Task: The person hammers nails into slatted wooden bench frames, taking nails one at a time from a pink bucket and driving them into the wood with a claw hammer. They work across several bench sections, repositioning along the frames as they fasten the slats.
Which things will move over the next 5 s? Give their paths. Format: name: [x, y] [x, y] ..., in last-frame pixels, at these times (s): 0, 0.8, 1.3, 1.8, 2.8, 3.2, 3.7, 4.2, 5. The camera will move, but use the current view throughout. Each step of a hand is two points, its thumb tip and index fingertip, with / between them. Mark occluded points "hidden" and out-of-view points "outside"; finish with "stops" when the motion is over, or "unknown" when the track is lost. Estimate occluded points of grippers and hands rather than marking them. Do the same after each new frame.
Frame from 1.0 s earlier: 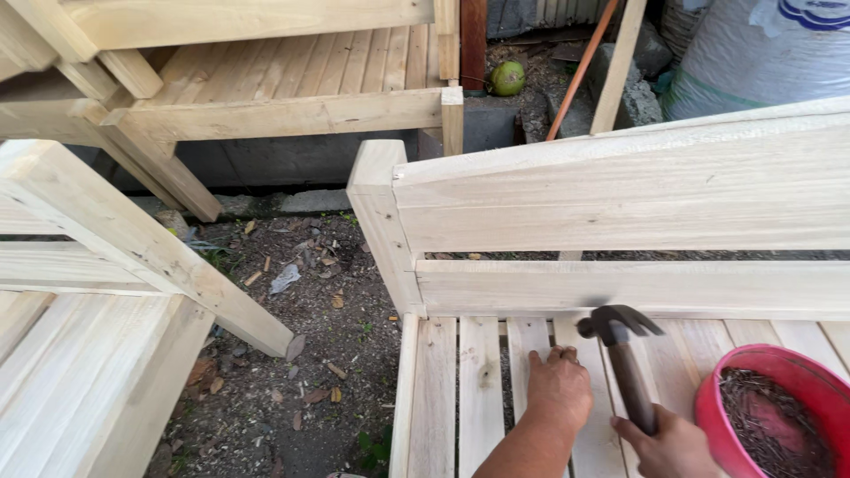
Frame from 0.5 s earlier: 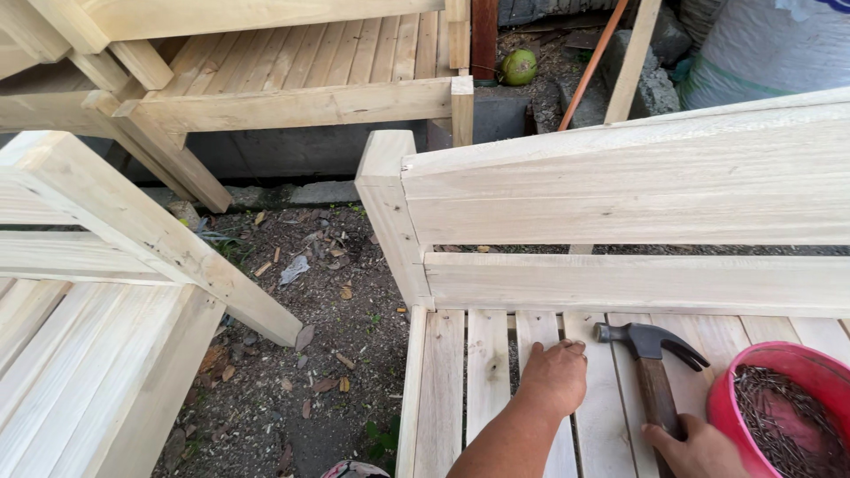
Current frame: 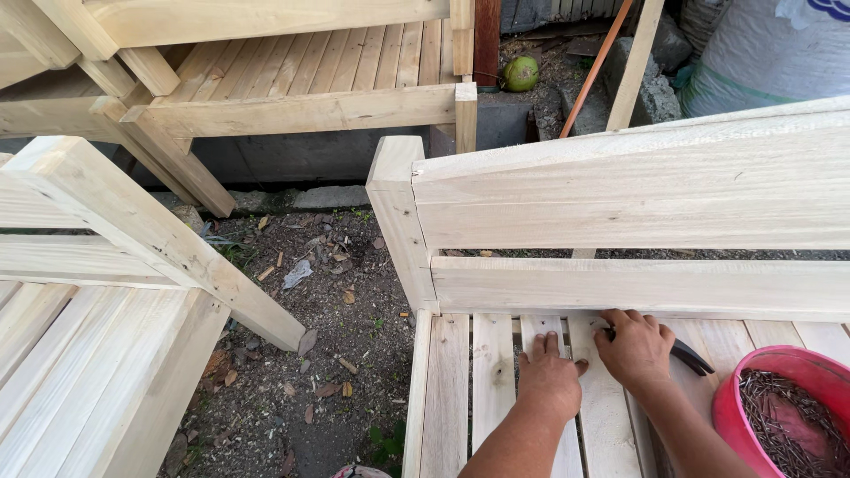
claw hammer with wooden handle: [660, 385] [660, 385] [659, 389] [604, 387] [597, 366] [591, 365] [603, 362] [593, 367] [599, 373]
left hand: [562, 381]/[589, 362] [565, 379]/[592, 362] [551, 376]/[561, 342] [552, 368]/[552, 344] [538, 373]/[545, 331] [533, 366]/[541, 325] [545, 373]/[547, 333] [534, 366]/[541, 324] [545, 362]/[540, 323]
right hand: [596, 329]/[603, 312] [597, 343]/[596, 320] [641, 424]/[683, 408] [605, 410]/[620, 382] [592, 383]/[612, 363] [590, 388]/[609, 362] [611, 391]/[635, 388] [594, 393]/[624, 404] [605, 419]/[614, 419]

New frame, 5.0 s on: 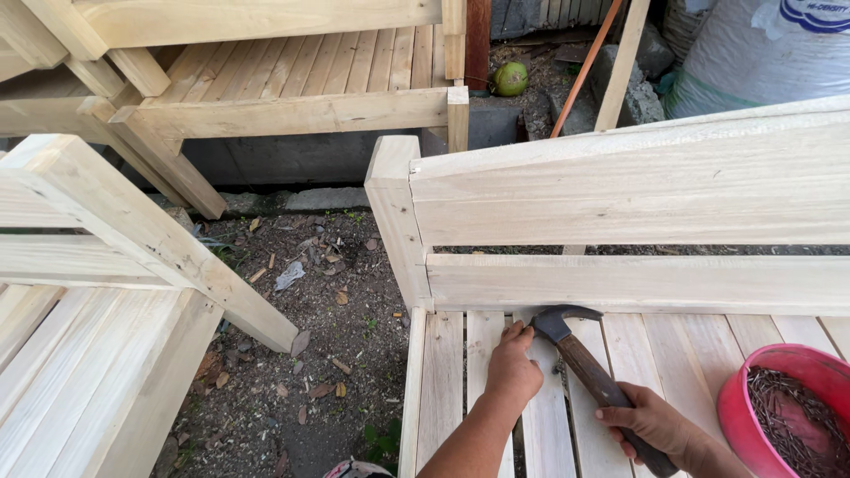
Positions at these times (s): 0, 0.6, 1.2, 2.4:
claw hammer with wooden handle: [588, 369] [589, 370] [583, 372] [627, 361]
left hand: [536, 360]/[531, 321] [547, 388]/[555, 390] [590, 440]/[593, 417] [571, 413]/[579, 376]
right hand: [594, 415]/[603, 414] [597, 393]/[594, 402] [598, 421]/[594, 405] [627, 409]/[654, 407]

